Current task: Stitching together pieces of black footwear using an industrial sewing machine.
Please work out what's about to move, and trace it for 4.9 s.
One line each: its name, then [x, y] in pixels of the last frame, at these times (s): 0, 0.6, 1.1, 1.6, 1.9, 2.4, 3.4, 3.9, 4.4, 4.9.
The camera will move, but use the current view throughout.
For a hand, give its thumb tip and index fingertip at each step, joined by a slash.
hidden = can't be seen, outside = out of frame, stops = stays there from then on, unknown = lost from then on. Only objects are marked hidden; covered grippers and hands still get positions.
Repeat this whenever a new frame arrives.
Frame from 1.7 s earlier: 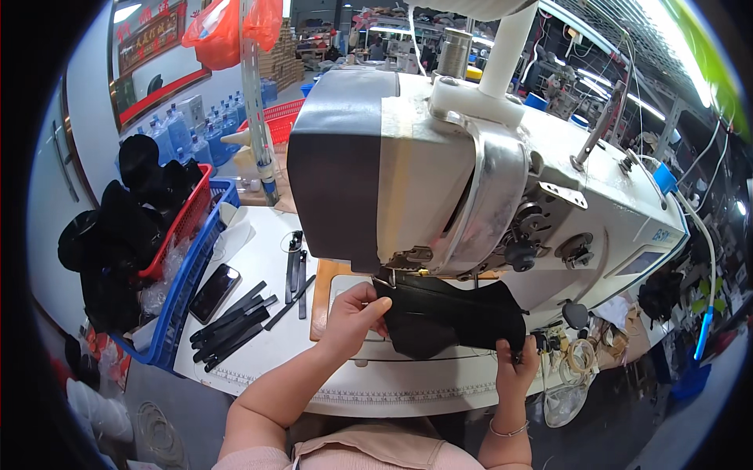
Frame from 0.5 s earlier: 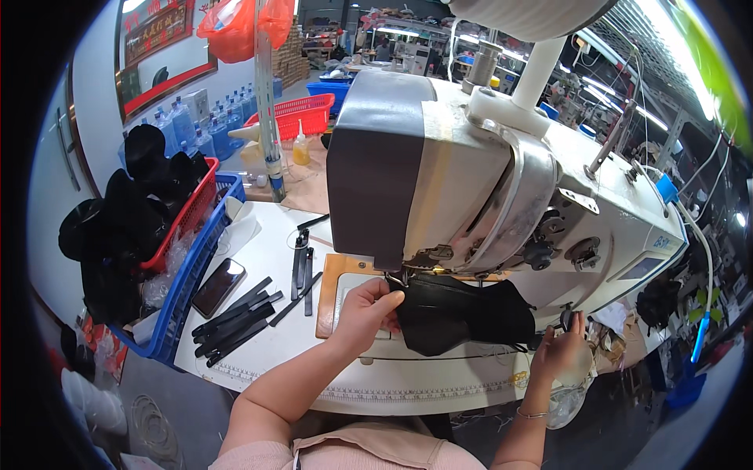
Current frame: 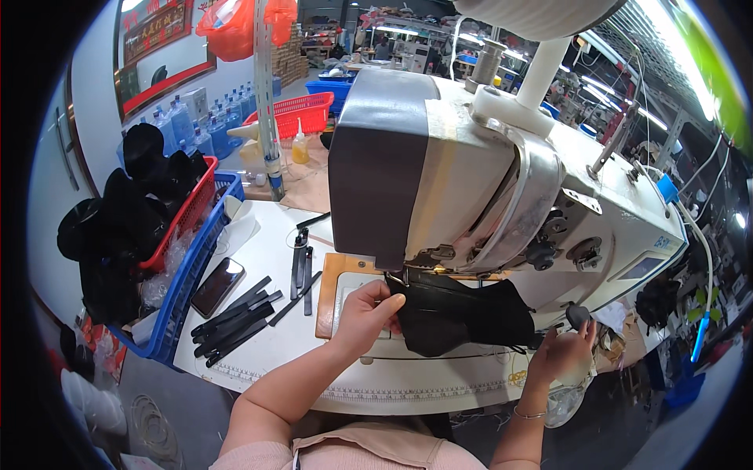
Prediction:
black boot upper: [461, 314] [454, 320] [441, 337] [418, 347] [413, 345] [412, 342] [415, 339] [428, 333] [455, 319] [462, 312]
left hand: [400, 296]/[394, 305] [396, 289]/[388, 296] [404, 297]/[398, 282] [394, 290]/[397, 278] [395, 286]/[400, 275] [392, 279]/[400, 268] [391, 273]/[398, 266] [389, 265]/[390, 260] [395, 279]/[393, 277] [398, 282]/[392, 285]
right hand: [561, 329]/[586, 320] [524, 353]/[520, 345] [506, 359]/[494, 345] [470, 394]/[457, 382] [459, 401]/[447, 386] [451, 395]/[440, 381] [550, 330]/[559, 316] [488, 358]/[483, 343] [505, 311]/[503, 298] [503, 291]/[506, 275]

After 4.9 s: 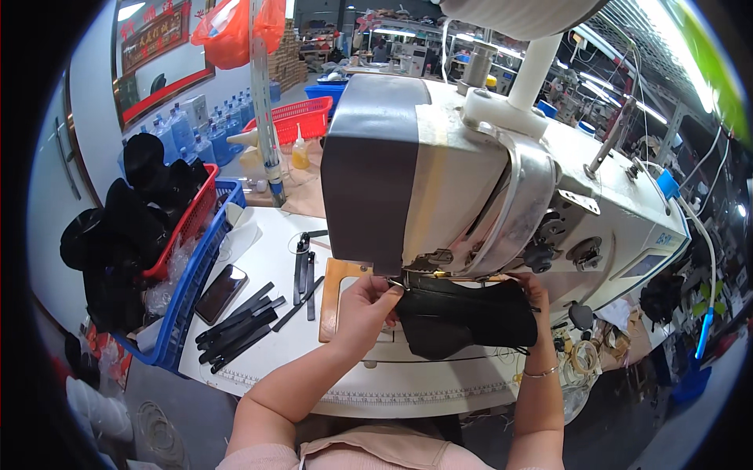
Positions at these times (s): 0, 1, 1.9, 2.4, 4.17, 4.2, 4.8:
black boot upper: [464, 315] [463, 317] [460, 317] [454, 322] [413, 349] stops
left hand: [398, 286]/[393, 290] [396, 283]/[393, 286] [401, 294]/[394, 287] [398, 291]/[394, 280] [394, 294]/[397, 275] stops
right hand: [505, 292]/[507, 276] [562, 325]/[576, 311] [522, 326]/[524, 308] [512, 347]/[517, 330] [453, 400]/[442, 390] [453, 400]/[442, 390] [449, 394]/[438, 383]

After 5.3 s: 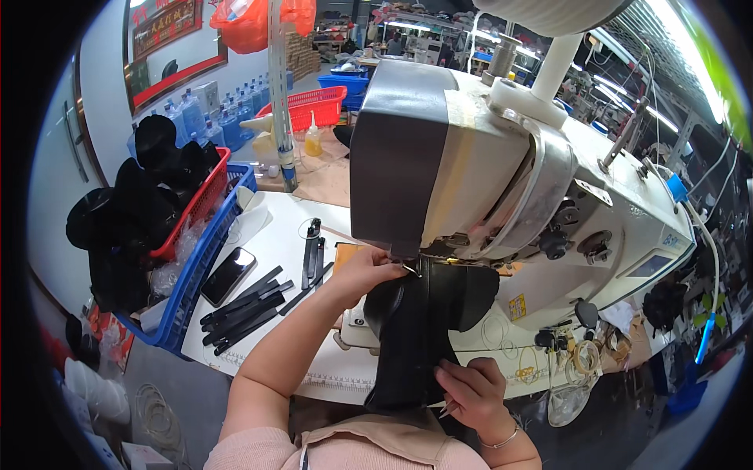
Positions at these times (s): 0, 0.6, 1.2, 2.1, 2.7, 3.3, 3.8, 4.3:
black boot upper: [418, 331] [376, 371] [369, 379] [350, 369] [327, 361] [258, 347] [334, 380] [353, 375]
thread snips: [447, 409] [429, 335] [413, 326] [397, 402] [452, 347] [476, 361] stops
left hand: [406, 265]/[406, 263] [381, 329]/[397, 315] [377, 335]/[390, 321] [373, 425]/[366, 424] [346, 409]/[339, 408] [204, 365]/[185, 346] [352, 418]/[344, 385] [363, 416]/[367, 383]
right hand: [446, 382]/[438, 370] [430, 346]/[436, 324] [415, 331]/[423, 325] [403, 408]/[403, 398] [459, 356]/[462, 346] [351, 384]/[352, 348] [413, 367]/[423, 346] [425, 356]/[434, 342]

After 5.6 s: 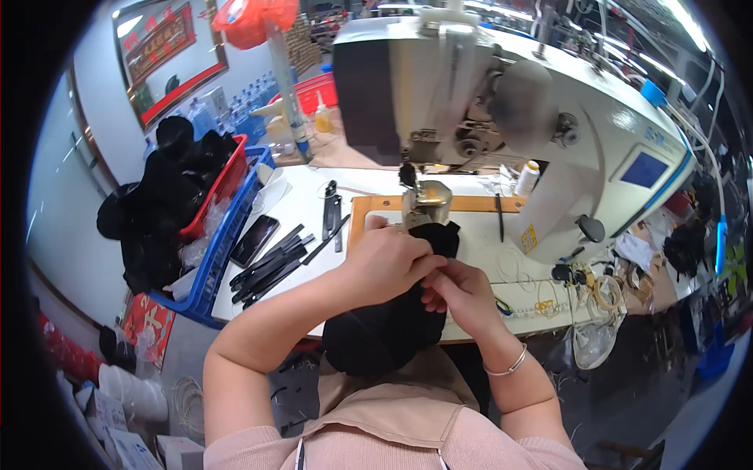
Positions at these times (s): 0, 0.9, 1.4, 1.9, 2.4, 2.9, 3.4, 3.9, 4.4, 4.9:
black boot upper: [388, 311] [389, 306] [392, 324] [390, 328] [383, 333] [368, 325] [369, 327] [372, 323] [380, 304] [381, 267]
black strap: hidden hidden hidden [292, 266] [274, 225] [379, 261] [382, 270] [376, 263] hidden hidden
left hand: [432, 262]/[420, 264] [410, 263]/[396, 256] [429, 304]/[426, 290] [290, 274]/[285, 266] [273, 225]/[277, 224] [373, 266]/[365, 267] [374, 273]/[366, 273] [381, 275]/[368, 234] [399, 239]/[403, 236] [415, 212]/[424, 197]
right hand: [432, 268]/[425, 282] [422, 293]/[419, 313] [453, 319]/[463, 305] [431, 281]/[428, 283] [411, 277]/[409, 272] [382, 276]/[381, 266] [380, 284]/[385, 278] [393, 272]/[399, 286] [409, 249]/[404, 264] [418, 233]/[411, 239]

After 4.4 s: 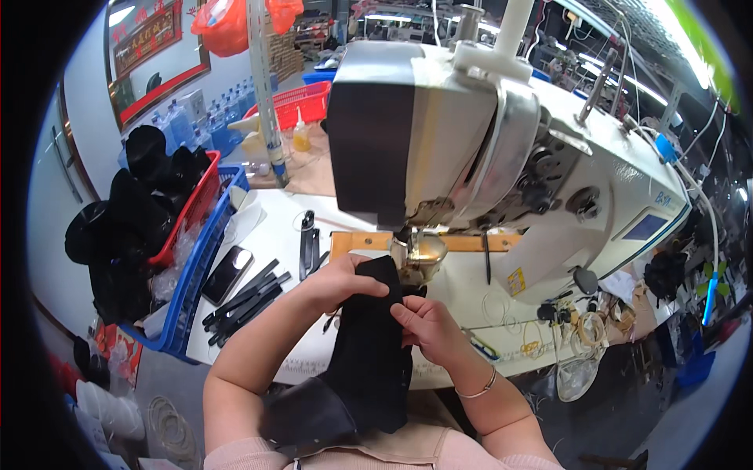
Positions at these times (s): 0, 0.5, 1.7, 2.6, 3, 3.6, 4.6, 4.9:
black boot upper: [365, 358] [365, 318] [368, 317] [354, 312] [351, 311] [357, 308] [366, 323] [377, 327]
left hand: [384, 291]/[388, 285] [402, 259]/[410, 239] [391, 227]/[403, 224] [395, 253]/[403, 221] [389, 259]/[395, 210] [379, 251]/[387, 206] [397, 235]/[402, 217] [386, 227]/[392, 216]
right hand: [396, 301]/[390, 316] [404, 281]/[396, 287] [413, 286]/[419, 264] [416, 297]/[409, 279] [413, 297]/[409, 280] [374, 402]/[361, 357] [586, 291]/[583, 281] [587, 292]/[584, 281]

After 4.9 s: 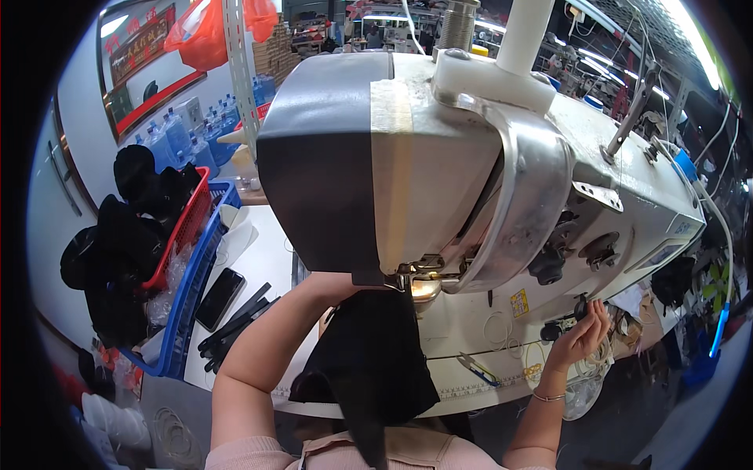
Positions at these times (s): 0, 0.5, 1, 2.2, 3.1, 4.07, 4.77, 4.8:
black boot upper: [371, 358] [366, 364] hidden [359, 363] [366, 354] [333, 412] [313, 408] [307, 406]
thread snips: [478, 369] [478, 369] [478, 369] [478, 369] [476, 361] [365, 386] [438, 353] [443, 351]
left hand: [378, 254]/[384, 241] [395, 282]/[398, 264] unknown
right hand: [592, 315]/[590, 303] [592, 316]/[593, 302] [593, 318]/[592, 303] [530, 351]/[538, 340] [482, 361]/[479, 355] [376, 387]/[376, 376] [428, 358]/[435, 338] [432, 358]/[441, 336]

